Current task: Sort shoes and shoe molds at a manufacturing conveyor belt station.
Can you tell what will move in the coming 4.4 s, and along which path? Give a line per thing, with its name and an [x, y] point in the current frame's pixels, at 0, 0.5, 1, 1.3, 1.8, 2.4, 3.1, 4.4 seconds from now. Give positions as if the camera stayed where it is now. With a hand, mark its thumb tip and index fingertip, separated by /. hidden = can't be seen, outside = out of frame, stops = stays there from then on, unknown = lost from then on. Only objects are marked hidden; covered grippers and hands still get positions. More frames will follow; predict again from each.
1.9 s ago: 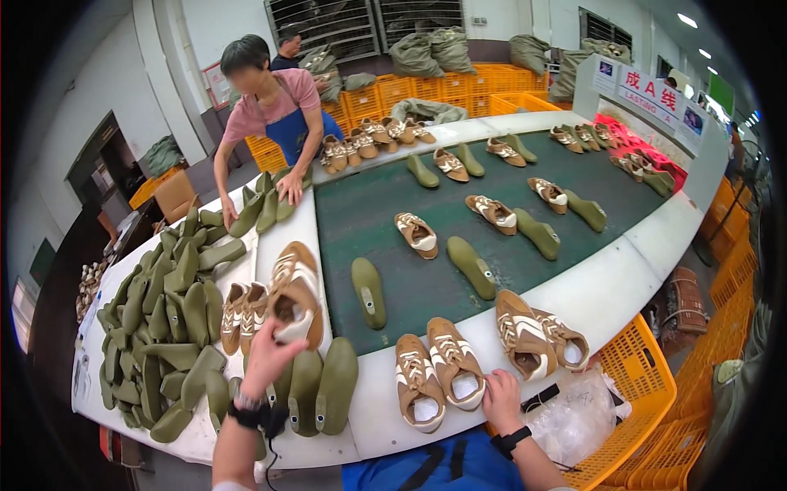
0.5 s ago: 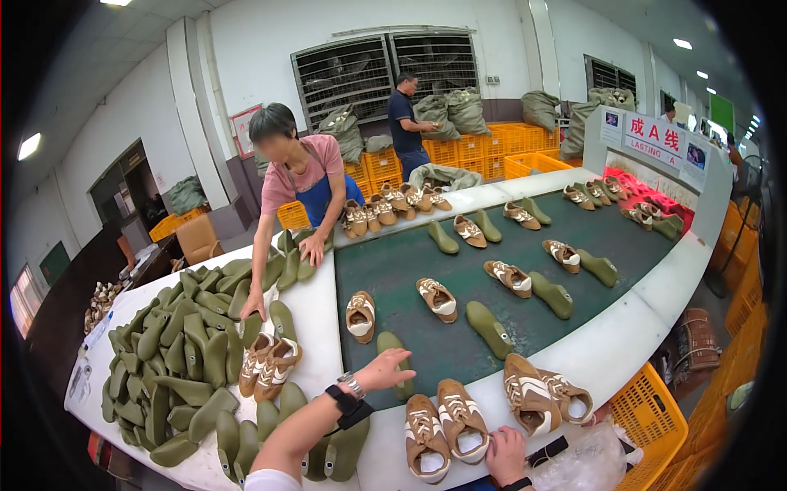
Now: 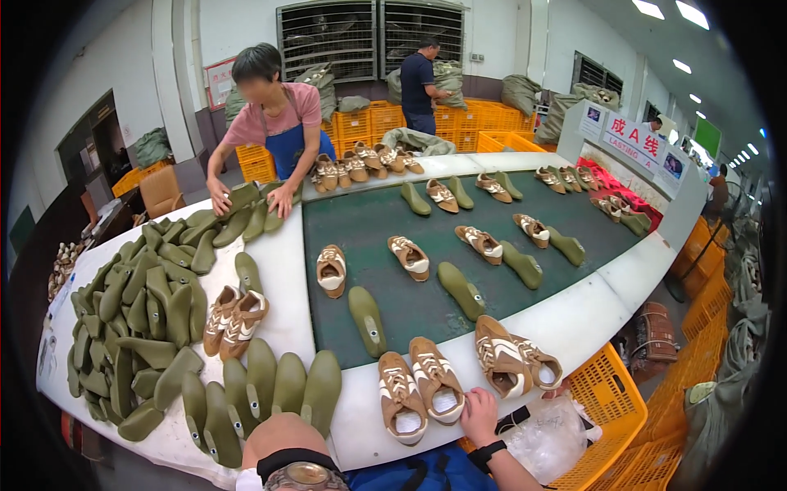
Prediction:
brown sneaker with white stripes: [220, 319] [220, 319] [220, 319] [220, 319] [220, 319] [220, 319] [222, 319] [489, 380]
brown sneaker with white stripes: [243, 324] [243, 324] [243, 324] [243, 324] [243, 324] [243, 324] [257, 315] [516, 353]
right hand: [465, 405]/[467, 396] [461, 404]/[464, 396] [461, 404]/[463, 397] [472, 405]/[475, 397] [477, 406]/[479, 393] [478, 405]/[480, 393] [481, 410]/[482, 398] [513, 408]/[516, 400]

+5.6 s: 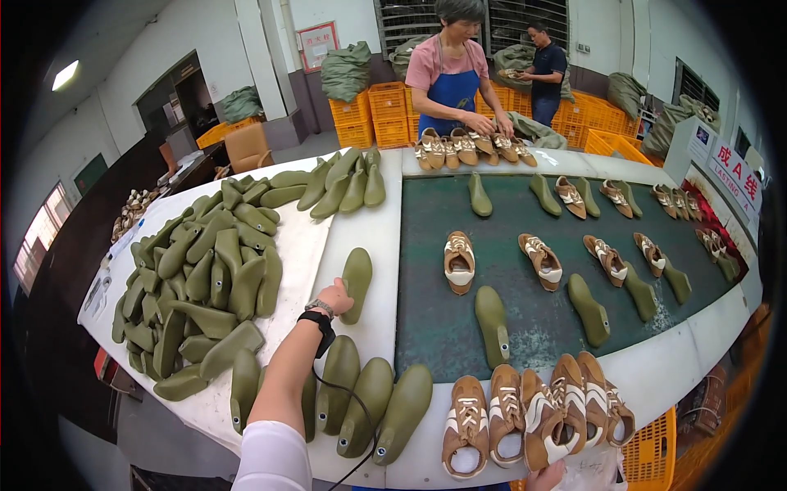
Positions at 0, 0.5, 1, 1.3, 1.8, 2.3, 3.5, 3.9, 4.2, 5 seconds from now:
brown sneaker with white stripes: [541, 419] [541, 419] [541, 419] [541, 419] [541, 419] [535, 419] [461, 445] [462, 444] [466, 447] [451, 452]
green shoe mold: [355, 282] [359, 290] [415, 310] [413, 310] [415, 322] [432, 359] stops
left hand: [346, 300]/[336, 287] [357, 306]/[344, 280] [409, 323]/[405, 296] [405, 327]/[398, 299] [405, 341]/[407, 305] outside/[482, 473] [447, 464]/[438, 463] [438, 469]/[436, 466] [429, 461]/[434, 442] [430, 489]/[445, 489]
right hand: [539, 465]/[546, 460] [533, 462]/[538, 460] [529, 458]/[534, 457] [528, 457]/[533, 455] [531, 455]/[535, 453] [526, 453]/[542, 442] [473, 470]/[472, 461] [471, 477]/[460, 474] [469, 485]/[457, 489] [488, 467]/[504, 460]

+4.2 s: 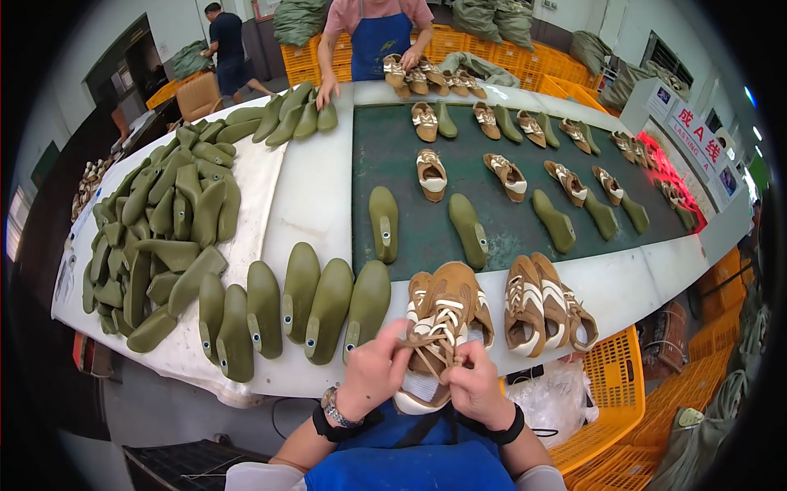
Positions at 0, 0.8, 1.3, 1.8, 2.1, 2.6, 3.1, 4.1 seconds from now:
brown sneaker with white stripes: [440, 329] [425, 335] [455, 314] [441, 311] [428, 326] [424, 316] [416, 312] [344, 245]
left hand: [404, 349]/[406, 323] [410, 383]/[426, 379] [428, 385]/[421, 345] [431, 395]/[427, 379] [430, 368]/[412, 306] [391, 347]/[377, 295] [399, 342]/[385, 301] [268, 246]/[314, 239]
right hand: [449, 377]/[438, 380] [465, 354]/[481, 341] [472, 342]/[480, 328] [462, 340]/[468, 315] [448, 355]/[450, 339] [437, 359]/[442, 341] [423, 376]/[448, 316] [489, 372]/[491, 363]

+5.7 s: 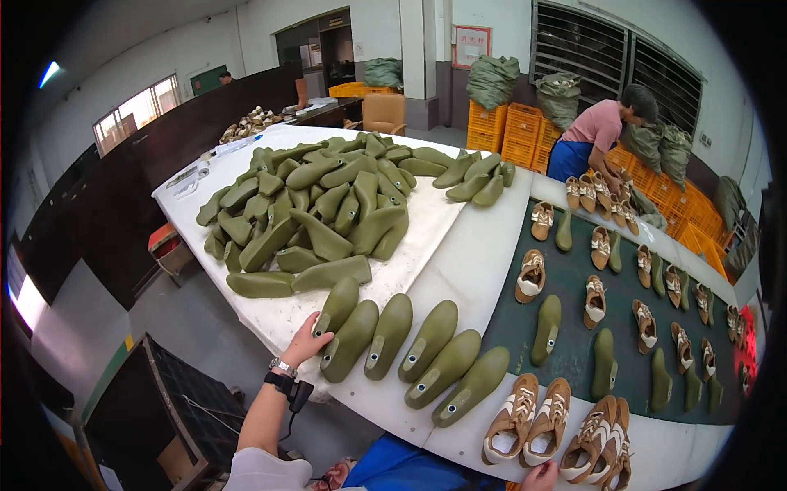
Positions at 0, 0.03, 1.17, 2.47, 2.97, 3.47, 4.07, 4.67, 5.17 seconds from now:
left hand: [331, 337]/[320, 311] [332, 337]/[322, 312] [341, 339]/[328, 313] [339, 339]/[326, 317] [339, 339]/[325, 318] [341, 339]/[327, 318] [343, 345]/[326, 318] [340, 349]/[323, 319] [338, 352]/[324, 322]

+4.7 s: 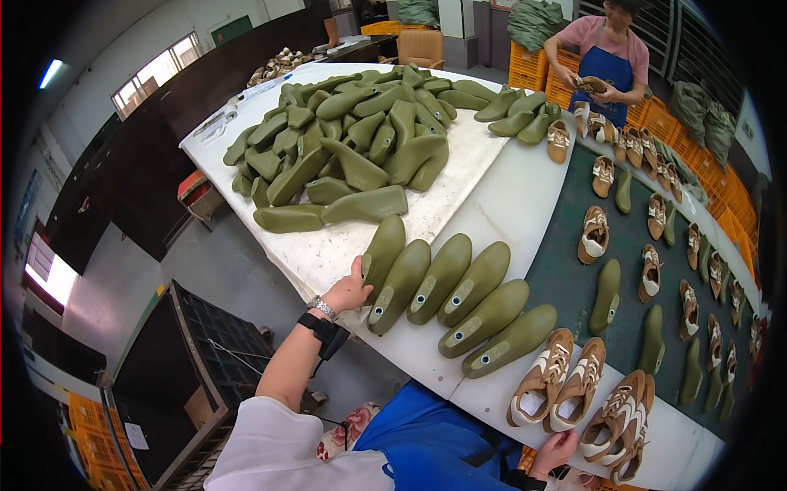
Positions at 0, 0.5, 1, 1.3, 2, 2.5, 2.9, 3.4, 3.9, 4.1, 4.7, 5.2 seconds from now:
green shoe mold: [366, 205] [366, 205] [375, 203] [355, 210] [399, 161] [498, 203] [516, 213] [553, 250] [551, 263] [553, 265] [573, 273] [573, 273]
left hand: [368, 289]/[352, 255] [367, 291]/[353, 258] [378, 226]/[371, 210] [393, 223]/[395, 198] [394, 139]/[383, 113] [478, 185]/[473, 188] [502, 214]/[511, 199] [551, 255]/[555, 244] [542, 273]/[548, 259] [540, 280]/[550, 258] [485, 359]/[505, 337] [489, 361]/[504, 339]
right hand: [563, 433]/[569, 429] [563, 434]/[567, 431] [561, 433]/[570, 427] [554, 437]/[558, 437] [551, 433]/[553, 433] [547, 435]/[549, 435] [546, 434]/[549, 433] [544, 433]/[547, 431] [546, 430]/[549, 429] stops

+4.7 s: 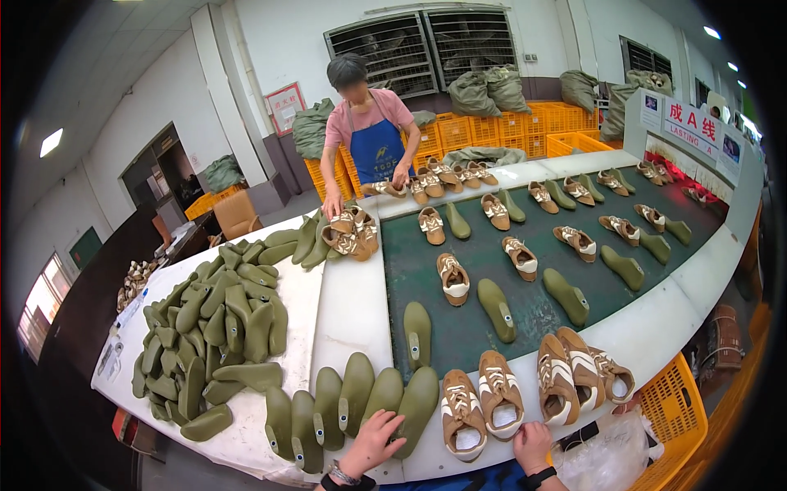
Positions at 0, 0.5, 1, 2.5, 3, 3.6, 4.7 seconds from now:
bunch of brown sneakers: [352, 232] [352, 232] [352, 232] [352, 232] [352, 232] [342, 319] [335, 332]
left hand: [403, 440]/[402, 417] [414, 437]/[408, 417] [422, 430]/[416, 410] [412, 433]/[404, 413] [348, 409]/[336, 379] [295, 307]/[280, 301] [287, 345]/[278, 348]
right hand: [521, 432]/[523, 432] [525, 432]/[527, 433] [525, 431]/[527, 432] [525, 430]/[527, 432] [530, 436]/[530, 431] [340, 225]/[347, 217] [355, 308]/[361, 313]

